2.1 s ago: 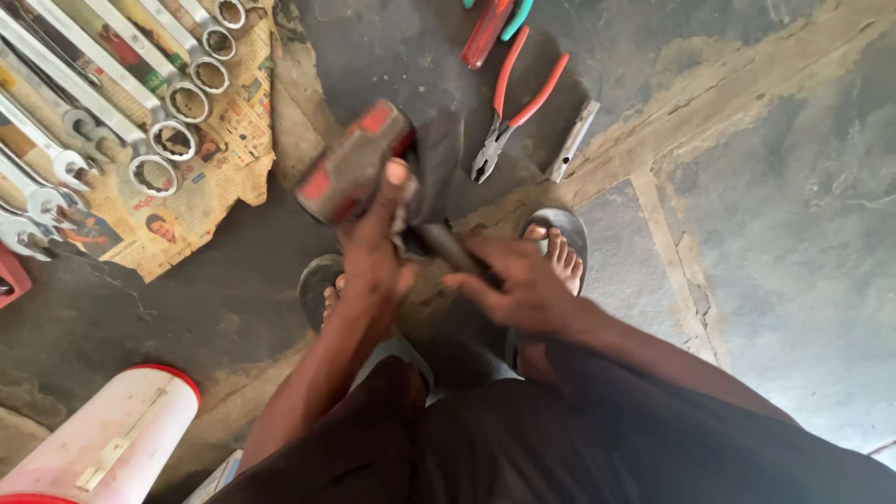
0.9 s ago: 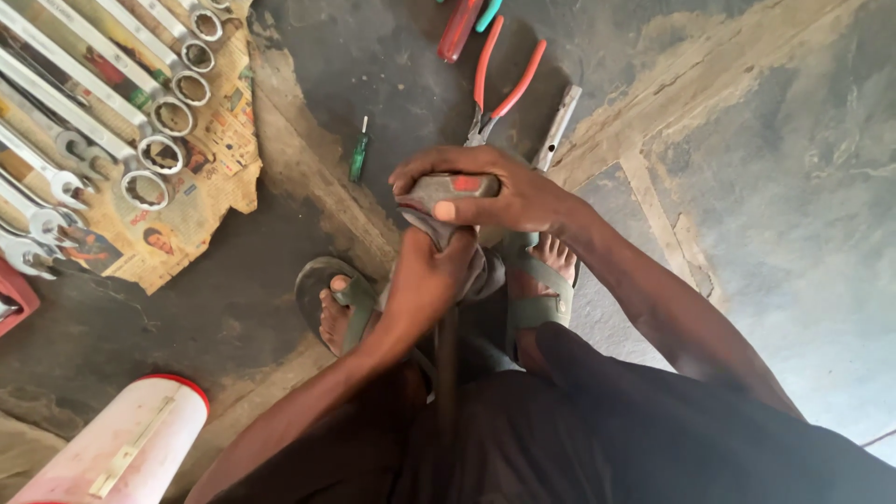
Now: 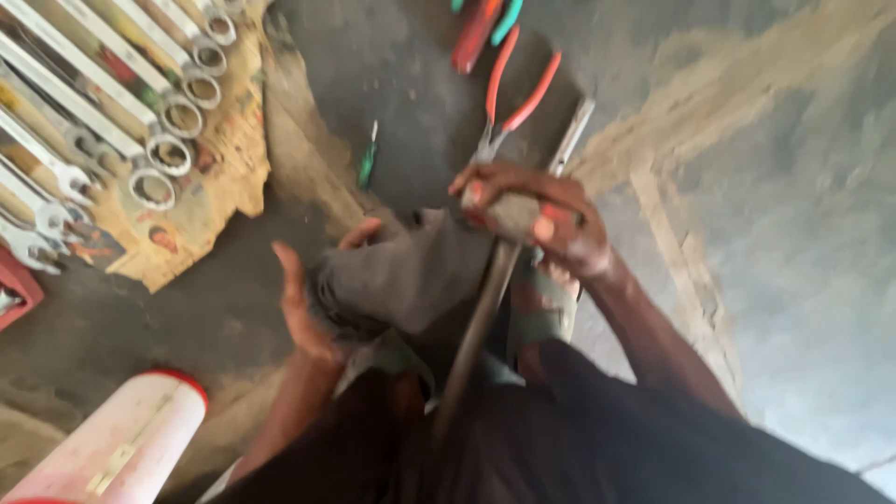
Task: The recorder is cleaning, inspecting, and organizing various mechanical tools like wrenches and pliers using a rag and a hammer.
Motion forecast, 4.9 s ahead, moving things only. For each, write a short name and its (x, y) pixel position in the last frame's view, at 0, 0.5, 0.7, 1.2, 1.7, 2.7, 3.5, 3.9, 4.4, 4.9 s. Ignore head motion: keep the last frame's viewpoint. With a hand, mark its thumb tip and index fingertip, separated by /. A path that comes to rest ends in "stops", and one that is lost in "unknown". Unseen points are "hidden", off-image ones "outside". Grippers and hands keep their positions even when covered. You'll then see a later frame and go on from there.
small sledgehammer with red-marked head: (507, 252) (505, 246) (503, 247) (507, 235) (492, 221) (489, 226) (493, 225) (488, 229) stops
dark grey rag: (399, 277) (385, 284) (391, 263) (458, 276) (450, 228) (449, 243) (463, 271) (454, 255) (465, 276) (475, 274)
left hand: (282, 257)/(384, 229) (387, 283)/(376, 264) (413, 265)/(403, 244) (510, 242)/(502, 227) (485, 270)/(492, 254) (485, 261)/(499, 231) (467, 266)/(483, 242) (480, 261)/(485, 234) (463, 262)/(478, 244) (475, 261)/(490, 236)
right hand: (541, 230)/(478, 203) (542, 231)/(481, 199) (540, 225)/(478, 197) (532, 222)/(475, 196) (476, 220)/(467, 188) (467, 221)/(463, 195) (474, 228)/(464, 197) (470, 233)/(458, 198) (481, 242)/(461, 198) (515, 229)/(466, 199)

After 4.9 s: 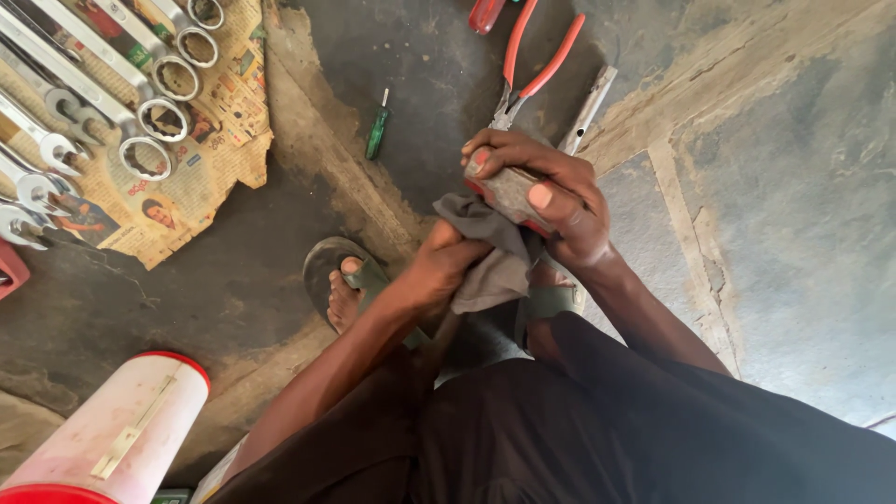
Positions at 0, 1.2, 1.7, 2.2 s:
small sledgehammer with red-marked head: (504, 213) (589, 189) (545, 195) (641, 135)
dark grey rag: (487, 253) (439, 325) (490, 219) (487, 308)
left hand: (488, 240)/(503, 215) (450, 288)/(448, 300) (511, 253)/(503, 251) (493, 312)/(477, 311)
right hand: (537, 202)/(483, 171) (685, 146)/(629, 117) (596, 154)/(555, 139) (793, 92)/(674, 50)

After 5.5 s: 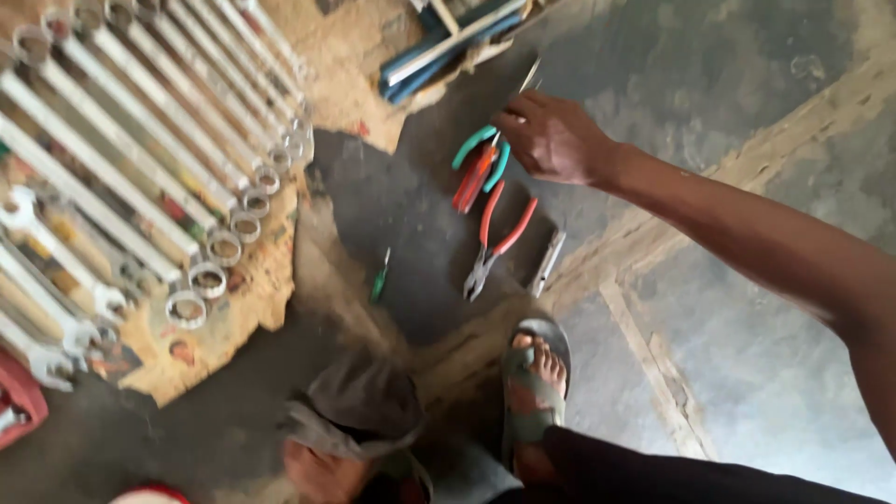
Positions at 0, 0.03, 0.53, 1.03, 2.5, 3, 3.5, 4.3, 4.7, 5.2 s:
dark grey rag: (351, 412) (350, 411) (386, 364) (404, 343) hidden (402, 242) (431, 228) (418, 308) (442, 367) (408, 346)
teal-handled needle-nose pliers: (496, 137) (496, 137) (496, 137) (505, 132) hidden (460, 305) (497, 361) (526, 408) (517, 373) (506, 408)
right hand: (508, 134)/(502, 116) (511, 141)/(500, 123) (514, 240)/(498, 224) (505, 125)/(511, 128) (429, 212)/(421, 215) (456, 302)/(459, 301) (477, 347)/(483, 337) (507, 374)/(514, 374) (495, 353)/(506, 339) (491, 383)/(490, 362)

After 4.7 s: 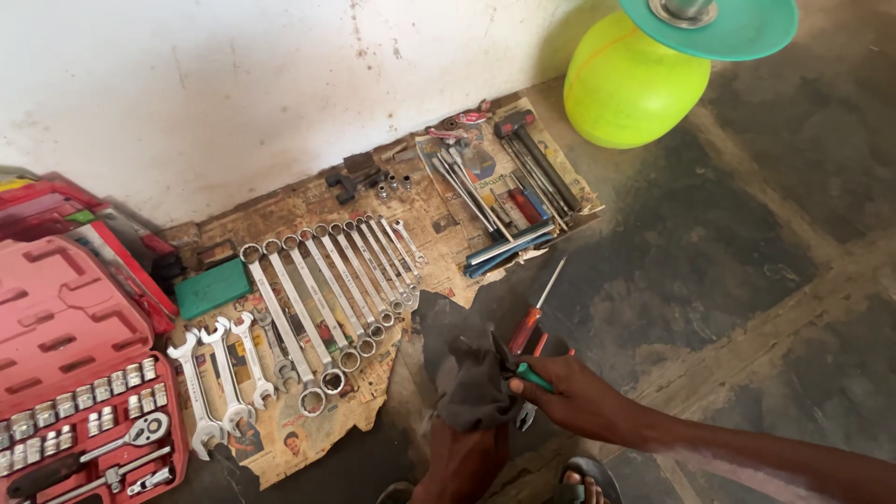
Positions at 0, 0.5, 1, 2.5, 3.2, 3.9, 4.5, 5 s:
dark grey rag: (473, 385) (451, 366) (451, 380) (427, 401) (465, 394) (491, 431) (475, 448) (459, 425)
teal-handled needle-nose pliers: (518, 368) (507, 375) (508, 384) (506, 379) (508, 401) (508, 391) (466, 394) (481, 393)
left hand: (508, 405)/(512, 380) (478, 393)/(485, 382) (465, 395)/(467, 385) (457, 403)/(471, 371) (483, 402)/(481, 398) (483, 417)/(495, 410) (432, 401)/(451, 410) (453, 408)/(456, 433)
right hand: (511, 384)/(526, 394) (505, 391)/(510, 396) (507, 401)/(517, 398) (511, 402)/(516, 416) (508, 418)/(524, 447) (504, 393)/(530, 401) (513, 393)/(506, 407) (511, 406)/(523, 422)

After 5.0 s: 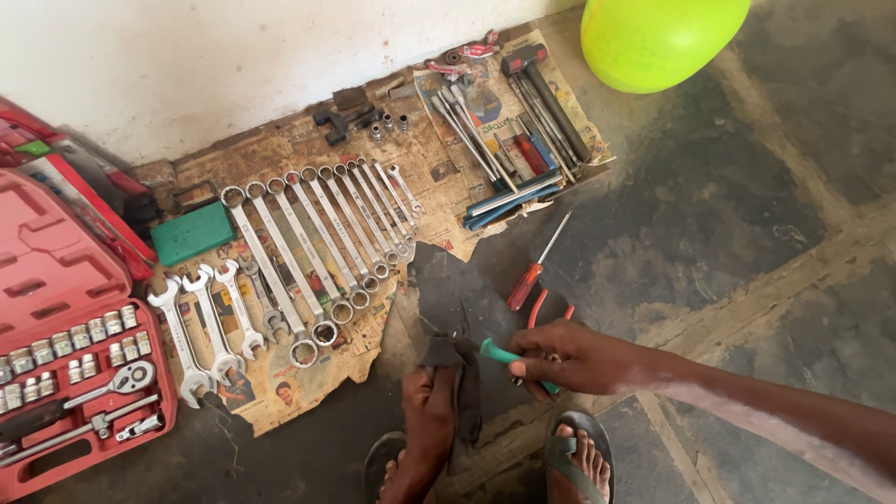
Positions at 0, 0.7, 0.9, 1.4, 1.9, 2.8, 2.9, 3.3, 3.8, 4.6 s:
dark grey rag: (456, 381) (461, 429) (486, 367) (469, 345) (467, 342) (504, 419) (505, 406) (497, 409) (489, 406) (488, 401)
teal-handled needle-nose pliers: (482, 351) (492, 296) (482, 311) (463, 345) (430, 346) (507, 371) (502, 367) (496, 370) (504, 347) (499, 369)
left hand: (451, 364)/(453, 388) (455, 408)/(460, 407) (487, 383)/(484, 400) (462, 341)/(482, 371) (451, 355)/(462, 351) (483, 374)/(505, 374) (481, 373)/(502, 377) (463, 371)/(488, 373) (471, 370)/(492, 364) (464, 368)/(477, 365)
right hand: (514, 368)/(525, 383) (529, 316)/(524, 331) (519, 331)/(516, 346) (497, 378)/(512, 383) (512, 406)/(511, 389) (515, 366)/(506, 364) (513, 360)/(510, 360) (510, 364)/(507, 359) (521, 343)/(521, 347) (514, 365)/(522, 366)

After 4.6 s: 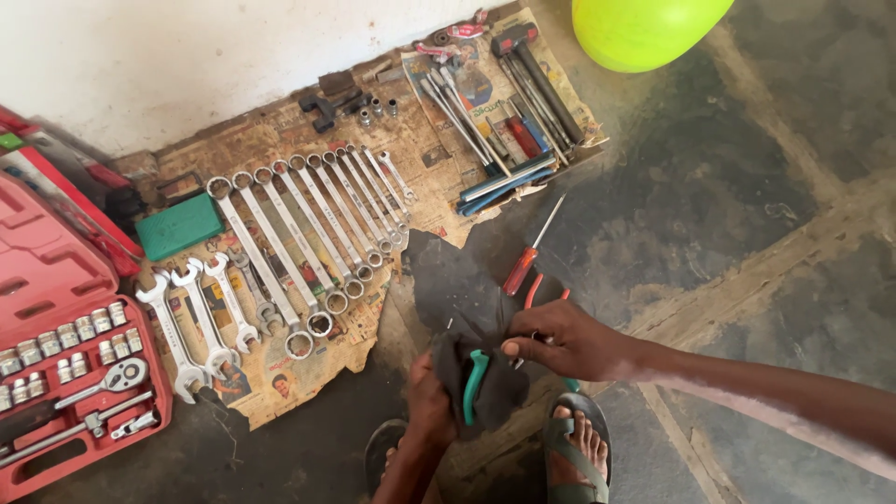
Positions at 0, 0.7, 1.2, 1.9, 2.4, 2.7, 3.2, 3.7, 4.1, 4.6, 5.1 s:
dark grey rag: (479, 384) (478, 391) (499, 345) (495, 381) (473, 350) (472, 322) (463, 338) (420, 335) (469, 361) (466, 359) (447, 352)
teal-handled needle-nose pliers: (490, 353) (497, 304) (505, 293) (499, 340) (503, 337) (502, 356) (485, 368) (489, 343) (492, 346) (491, 349) (483, 352)
left hand: (455, 351)/(468, 348) (472, 360)/(486, 358) (490, 360)/(501, 348) (467, 348)/(492, 348) (497, 360)/(510, 358) (489, 343)/(483, 331) (443, 328)/(456, 331) (403, 336)/(409, 321) (472, 361)/(474, 354) (481, 371)/(478, 355) (455, 359)/(448, 344)
right hand: (507, 350)/(514, 350) (513, 298)/(515, 315) (520, 303)/(513, 304) (515, 360)/(504, 335) (510, 359)/(521, 363) (503, 374)/(519, 365) (489, 390)/(504, 366) (507, 312)/(500, 380) (504, 311)/(507, 386) (503, 307)/(513, 383) (484, 324)/(508, 386)

